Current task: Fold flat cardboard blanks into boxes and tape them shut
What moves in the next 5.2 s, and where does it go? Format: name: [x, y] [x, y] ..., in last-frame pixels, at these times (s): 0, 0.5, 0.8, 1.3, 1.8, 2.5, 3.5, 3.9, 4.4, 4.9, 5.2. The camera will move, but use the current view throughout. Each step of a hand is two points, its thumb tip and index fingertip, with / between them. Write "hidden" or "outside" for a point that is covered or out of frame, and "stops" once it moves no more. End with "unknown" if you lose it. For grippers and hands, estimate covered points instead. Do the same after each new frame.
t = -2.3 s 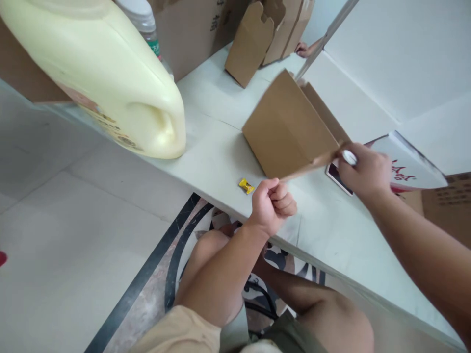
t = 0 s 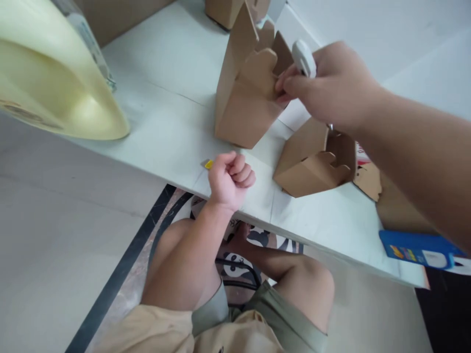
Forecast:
white utility knife: [303, 59] [369, 185] [356, 185] [362, 222] [366, 222] [396, 243] [386, 236] [406, 248] [404, 248] [393, 246] [354, 224]
small brown cardboard box: [314, 160] [314, 160] [331, 156] [360, 169] [379, 194] [380, 252] [364, 243] [378, 243] [365, 229] [357, 225] [341, 194]
small brown cardboard box: [250, 83] [267, 117] stops
left hand: [233, 149]/[227, 175] [244, 146]/[239, 175] [278, 163]/[260, 186] [317, 187]/[307, 170] [356, 232]/[345, 198] [358, 263]/[354, 238] [344, 264]/[337, 249] [355, 250]/[341, 226] [347, 212]/[336, 190] [334, 204]/[324, 193] [307, 184]/[297, 174]
right hand: [284, 89]/[280, 96] [351, 182]/[355, 162] [344, 188]/[340, 182] [352, 213]/[358, 195] [364, 224]/[361, 214] [383, 240]/[382, 233] [375, 228]/[376, 219] [410, 242]/[387, 226] [407, 242]/[384, 233] [396, 235]/[377, 234] [354, 223]/[347, 225]

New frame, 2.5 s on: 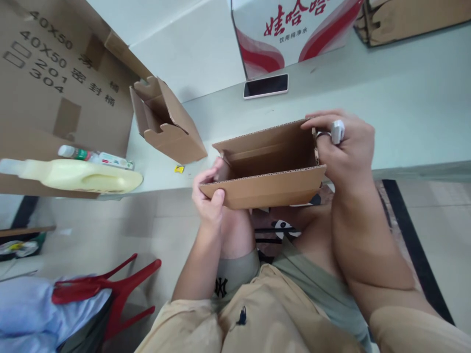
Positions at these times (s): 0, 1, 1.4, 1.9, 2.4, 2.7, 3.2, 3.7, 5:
white utility knife: [336, 132] [339, 126] [352, 128] [353, 129] [340, 137] [308, 137] [299, 151] [274, 176] [348, 161]
small brown cardboard box: [266, 167] [273, 162] [272, 156] [273, 146] [272, 146] [253, 122] [256, 121] [257, 126] [266, 139]
left hand: [223, 191]/[216, 172] [244, 196]/[245, 185] [234, 180]/[225, 165] [234, 145]/[223, 131] [230, 145]/[232, 137] [205, 145]/[206, 140] [227, 147]/[245, 147] [244, 160]/[238, 150] [259, 152]/[269, 134]
right hand: [321, 139]/[299, 134] [310, 129]/[311, 115] [336, 121]/[316, 116] [337, 122]/[318, 128] [328, 122]/[311, 137] [303, 136]/[300, 144] [282, 149]/[271, 124] [270, 174]/[249, 156] [389, 166]/[320, 148]

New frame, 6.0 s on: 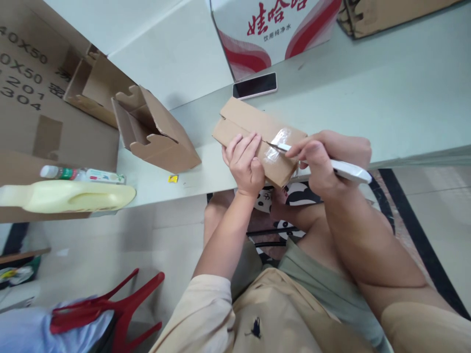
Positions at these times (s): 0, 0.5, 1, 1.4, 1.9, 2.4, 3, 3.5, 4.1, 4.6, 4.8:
white utility knife: [324, 164] [327, 170] [331, 167] [333, 175] [340, 173] [352, 187] [339, 182] [326, 170] [329, 166] [334, 175] [331, 167]
right hand: [306, 142]/[288, 161] [317, 142]/[291, 162] [313, 141]/[290, 159] [325, 154]/[297, 168] [328, 147]/[301, 166] [333, 160]/[312, 182] [332, 166]/[305, 179] [317, 151]/[294, 167] [320, 140]/[296, 165] [324, 149]/[298, 169] [325, 147]/[298, 166]

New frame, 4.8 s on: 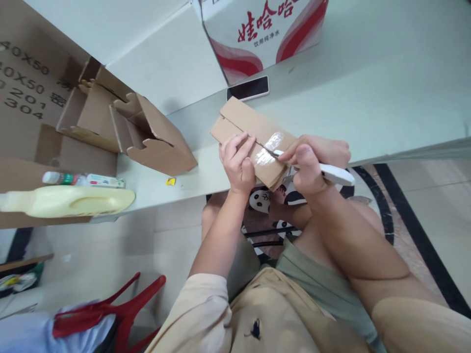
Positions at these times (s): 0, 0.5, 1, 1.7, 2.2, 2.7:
white utility knife: [311, 166] [310, 170] [350, 161] [292, 146] [289, 144] [294, 145]
small brown cardboard box: [254, 141] [254, 141] [251, 143] [246, 147] [239, 146] [236, 158]
left hand: [246, 157]/[256, 139] [245, 157]/[256, 139] [241, 165]/[238, 136] [232, 165]/[238, 151] [213, 167]/[208, 162] [198, 185]/[207, 175]
right hand: [302, 147]/[283, 166] [300, 151]/[287, 170] [313, 152]/[298, 158] [261, 173]/[278, 153] [260, 164]/[276, 153] [285, 154]/[274, 144]

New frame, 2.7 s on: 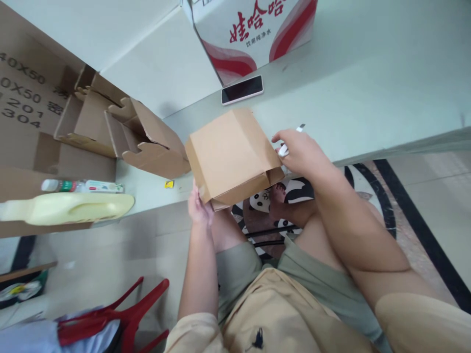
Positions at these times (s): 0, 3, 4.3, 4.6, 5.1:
white utility knife: [290, 143] [269, 149] stops
small brown cardboard box: [233, 159] [224, 175] [203, 129] [236, 110] outside
left hand: [195, 187]/[204, 176] [177, 178]/[185, 175] [178, 159]/[187, 156] [185, 139]/[198, 133] [188, 142]/[201, 141]
right hand: [281, 152]/[270, 143] [281, 122]/[280, 122] unknown

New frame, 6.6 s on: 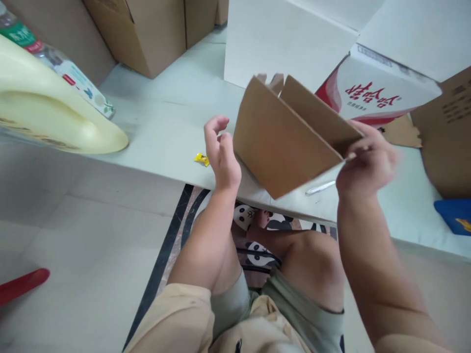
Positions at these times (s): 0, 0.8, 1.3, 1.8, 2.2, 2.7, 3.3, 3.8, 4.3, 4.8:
white utility knife: [322, 186] [322, 186] [322, 186] [322, 186] [322, 187] [321, 188] [346, 183] [348, 208] [341, 211] [346, 212]
small brown cardboard box: [291, 135] [314, 168] [288, 164] [323, 126] [339, 150] [325, 147] [330, 148] stops
left hand: [225, 127]/[232, 127] [298, 131]/[288, 125] [271, 131]/[273, 127] [278, 140]/[274, 152] [295, 162]/[285, 153] [319, 174]/[328, 163] [324, 175]/[331, 165] [333, 181]/[327, 172] [332, 181]/[324, 172] [330, 180]/[323, 172]
right hand: [351, 153]/[339, 158] [351, 195]/[340, 187] [355, 185]/[360, 171] [336, 194]/[327, 167] [343, 190]/[341, 174] [331, 184]/[327, 180] [354, 183]/[349, 171] [366, 205]/[346, 189] [354, 203]/[333, 192] [363, 204]/[340, 192]

